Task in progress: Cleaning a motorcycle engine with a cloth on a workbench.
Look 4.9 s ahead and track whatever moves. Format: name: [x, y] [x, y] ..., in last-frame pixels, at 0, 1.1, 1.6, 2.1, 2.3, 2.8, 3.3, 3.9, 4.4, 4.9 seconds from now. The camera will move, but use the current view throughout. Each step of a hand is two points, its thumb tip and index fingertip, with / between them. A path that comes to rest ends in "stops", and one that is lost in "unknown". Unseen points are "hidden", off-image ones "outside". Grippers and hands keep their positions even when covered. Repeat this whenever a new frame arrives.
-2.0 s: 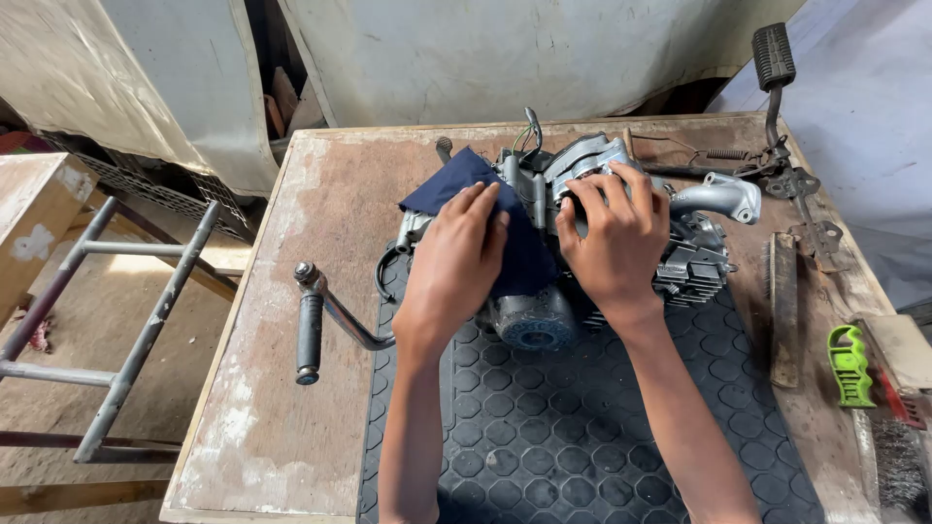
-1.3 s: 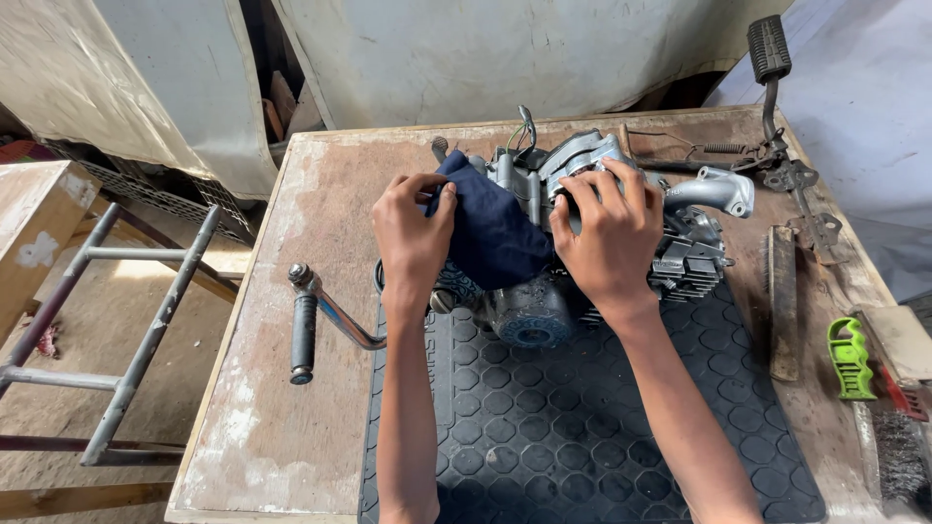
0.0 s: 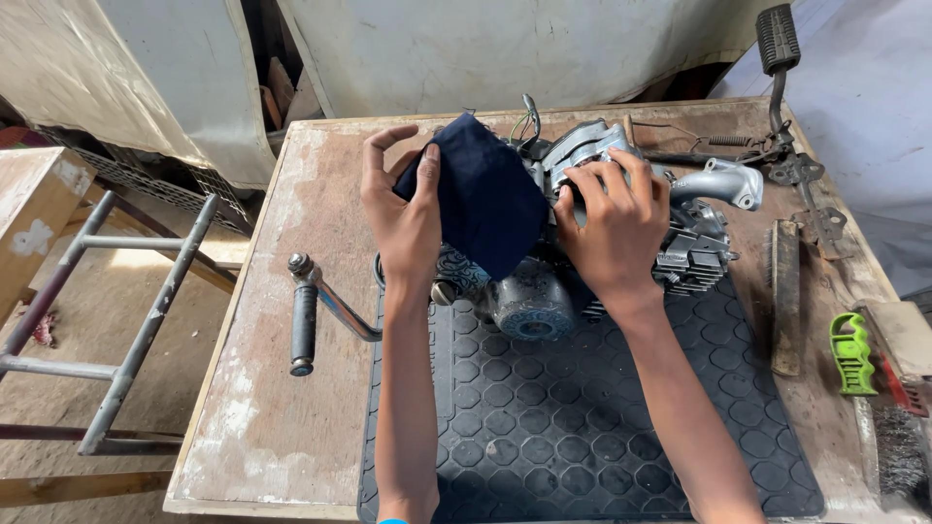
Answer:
dark blue cloth: [481, 195] [498, 202] [445, 183] [478, 186] [470, 181] [484, 188] [490, 181] [467, 177] stops
left hand: [438, 150]/[418, 132] [493, 172]/[475, 145] [456, 177]/[438, 168] [491, 194]/[468, 160] [475, 181]/[458, 150] [499, 206]/[474, 162] [487, 183]/[476, 148] [492, 192]/[503, 165] [510, 207]/[499, 175] [509, 192]/[485, 155]

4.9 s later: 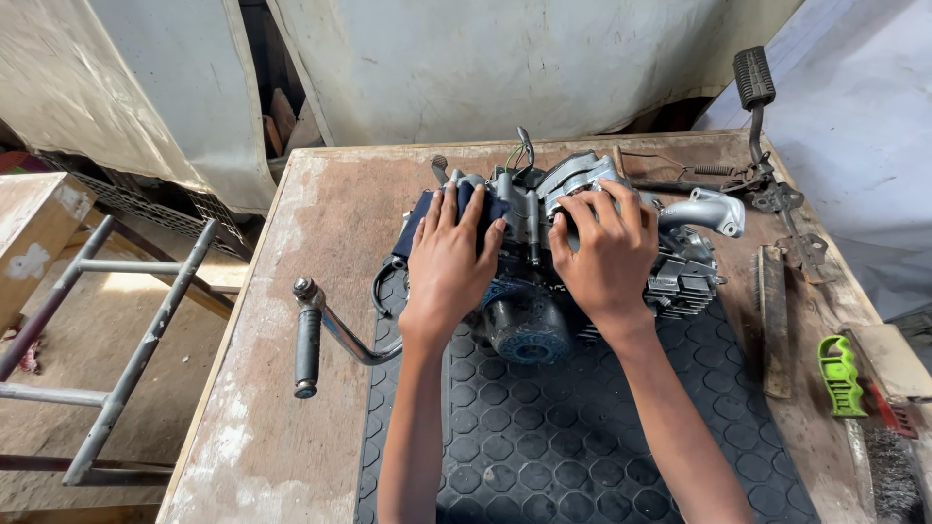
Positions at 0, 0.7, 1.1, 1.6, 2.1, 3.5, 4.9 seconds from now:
dark blue cloth: [460, 208] [443, 216] [434, 199] [432, 197] [425, 205] [458, 198] [453, 194]
left hand: [501, 223]/[478, 188] [530, 259]/[480, 210] [480, 203]/[453, 177] [484, 202]/[449, 174] [464, 194]/[446, 175] [484, 228]/[466, 190] [470, 214]/[479, 180]

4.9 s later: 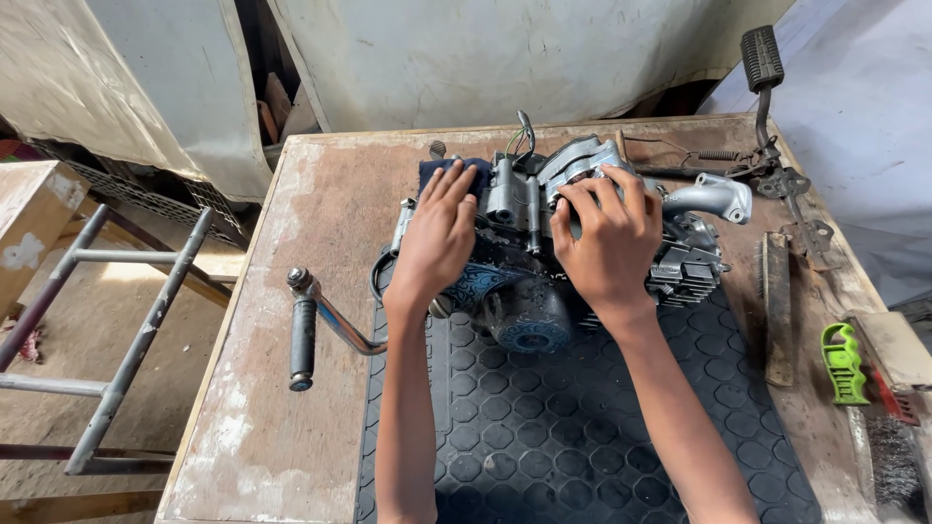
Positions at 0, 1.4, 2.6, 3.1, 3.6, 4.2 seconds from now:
dark blue cloth: [451, 178] [454, 169] [454, 161] [453, 156] [450, 177] [447, 178]
left hand: [470, 198]/[478, 163] [514, 197]/[479, 160] [537, 209]/[473, 152] [529, 206]/[473, 154] [530, 239]/[482, 177] [504, 185]/[447, 168]

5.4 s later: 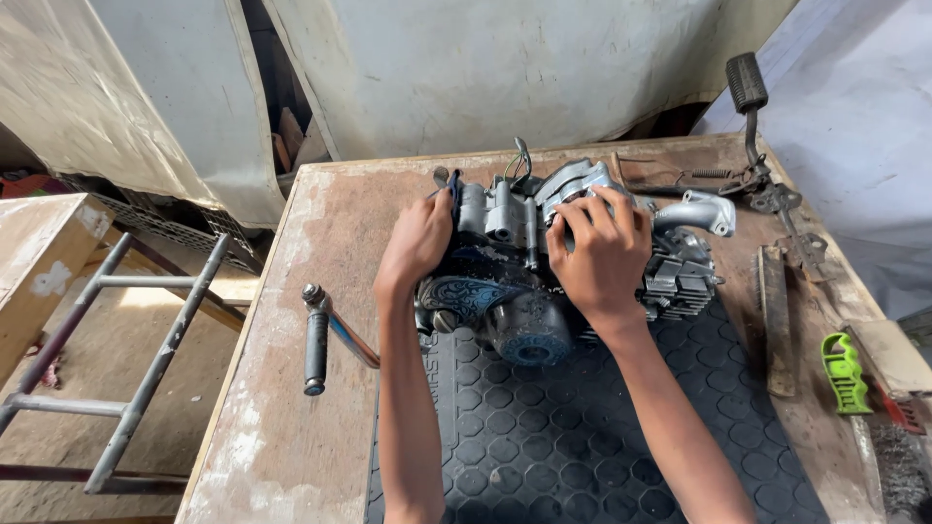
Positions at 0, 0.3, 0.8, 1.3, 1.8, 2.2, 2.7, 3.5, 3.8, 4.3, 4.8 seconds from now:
left hand: [454, 197]/[463, 226] [430, 185]/[443, 173] [466, 215]/[474, 193] [487, 217]/[466, 195] [490, 214]/[469, 196] [489, 203]/[486, 195] [480, 202]/[487, 199] [451, 197]/[446, 190] [492, 218]/[475, 200] [479, 215]/[479, 206] [479, 223]/[456, 208]

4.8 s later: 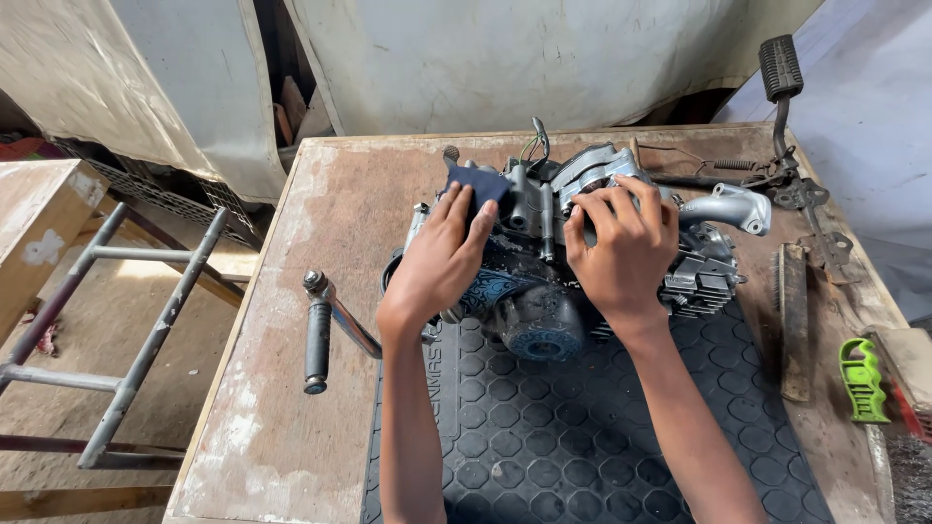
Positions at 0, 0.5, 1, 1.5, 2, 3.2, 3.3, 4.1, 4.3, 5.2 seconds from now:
left hand: [493, 211]/[467, 193] [495, 213]/[459, 191] [481, 200]/[460, 181] [488, 211]/[461, 184] [487, 197]/[461, 178] [490, 204]/[468, 193] [488, 203]/[470, 186] [470, 188]/[447, 183] [501, 205]/[475, 185] [486, 194]/[469, 174]

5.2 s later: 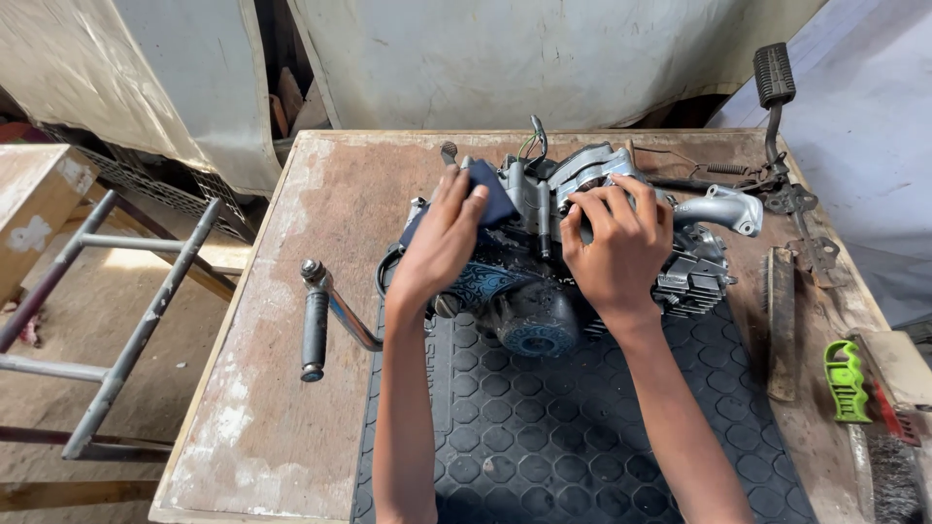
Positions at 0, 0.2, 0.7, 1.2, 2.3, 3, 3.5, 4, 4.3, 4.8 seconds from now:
dark blue cloth: [473, 199] [475, 199] [467, 199] [470, 203] [444, 200] [442, 213] [448, 203] [442, 199] [446, 198] [452, 194]
left hand: [486, 190]/[469, 170] [490, 190]/[477, 171] [492, 192]/[474, 173] [478, 211]/[487, 182] [477, 200]/[480, 168] [488, 214]/[470, 187] [495, 207]/[487, 174] [491, 196]/[491, 166] [494, 209]/[492, 173] [495, 209]/[493, 172]

